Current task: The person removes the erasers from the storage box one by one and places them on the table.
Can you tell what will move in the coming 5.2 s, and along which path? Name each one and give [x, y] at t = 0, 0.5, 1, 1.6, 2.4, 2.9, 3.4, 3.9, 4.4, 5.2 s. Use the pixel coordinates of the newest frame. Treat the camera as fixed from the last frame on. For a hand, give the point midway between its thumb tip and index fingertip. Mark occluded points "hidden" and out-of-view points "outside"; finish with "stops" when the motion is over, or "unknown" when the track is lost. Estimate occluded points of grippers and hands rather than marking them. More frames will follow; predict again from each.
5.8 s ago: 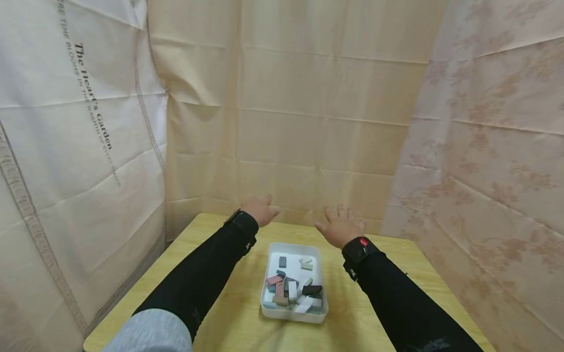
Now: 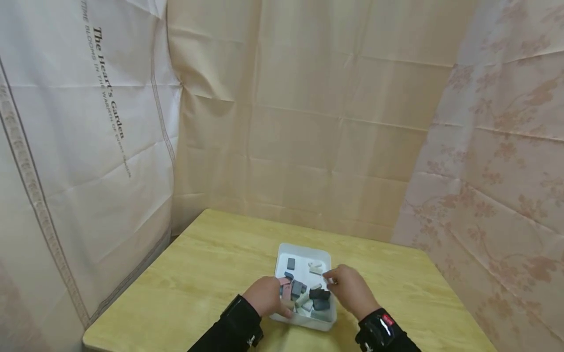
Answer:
slim white eraser: [330, 281] hidden hidden hidden hidden [347, 289] stops
small cream eraser: [316, 271] [316, 271] [316, 271] [321, 267] [328, 261] [355, 278] [357, 288] hidden hidden [357, 293]
right hand: [327, 284] [350, 277] unknown

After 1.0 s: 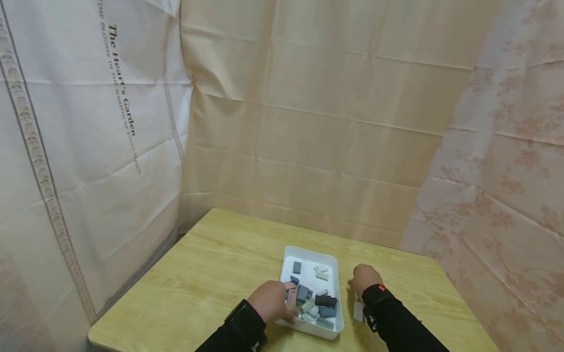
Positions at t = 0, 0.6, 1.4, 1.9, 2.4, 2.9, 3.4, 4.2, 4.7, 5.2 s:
small cream eraser: [322, 276] [328, 272] [337, 266] [364, 285] [365, 295] hidden hidden [366, 300] stops

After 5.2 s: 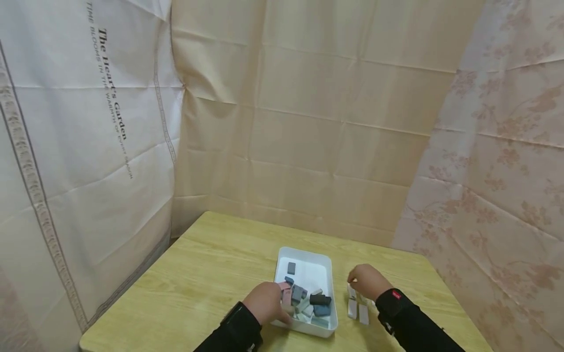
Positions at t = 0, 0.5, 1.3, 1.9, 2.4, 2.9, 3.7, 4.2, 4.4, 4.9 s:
black eraser: hidden hidden [323, 304] [323, 304] [323, 304] [315, 306] [353, 343] [353, 351] stops
right hand: [351, 286] [312, 293] [345, 283] [391, 309] [333, 298] [313, 308] [350, 335] unknown

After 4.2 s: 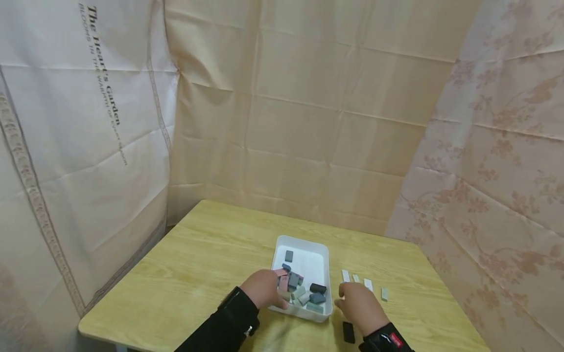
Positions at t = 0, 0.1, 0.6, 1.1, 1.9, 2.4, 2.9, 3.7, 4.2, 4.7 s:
black eraser: [318, 288] [318, 288] [325, 285] [331, 281] [366, 340] hidden hidden [368, 332] stops
large dark blue eraser: [317, 298] [317, 298] [317, 298] [317, 298] [317, 298] [317, 298] [327, 290] [342, 279] [376, 302] hidden

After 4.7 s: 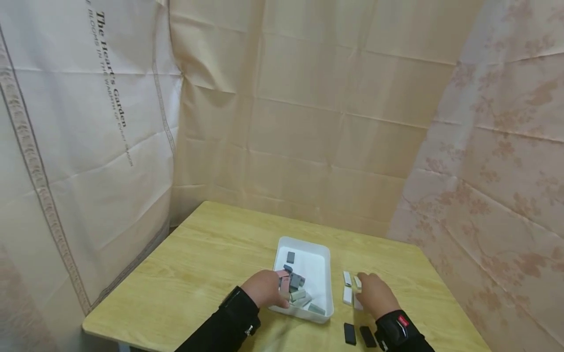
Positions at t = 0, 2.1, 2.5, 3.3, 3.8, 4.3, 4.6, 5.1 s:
long gray-green eraser: [316, 309] [316, 309] [329, 298] [349, 280] hidden hidden hidden [388, 327]

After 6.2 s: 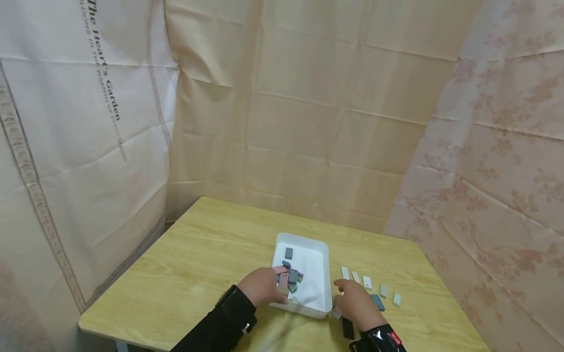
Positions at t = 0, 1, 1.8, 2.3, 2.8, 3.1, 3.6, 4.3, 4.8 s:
left hand: [281, 298] [281, 272] [288, 270] [279, 253] [259, 259] [259, 262] [288, 273] [282, 265] unknown
right hand: [331, 293] [316, 295] stops

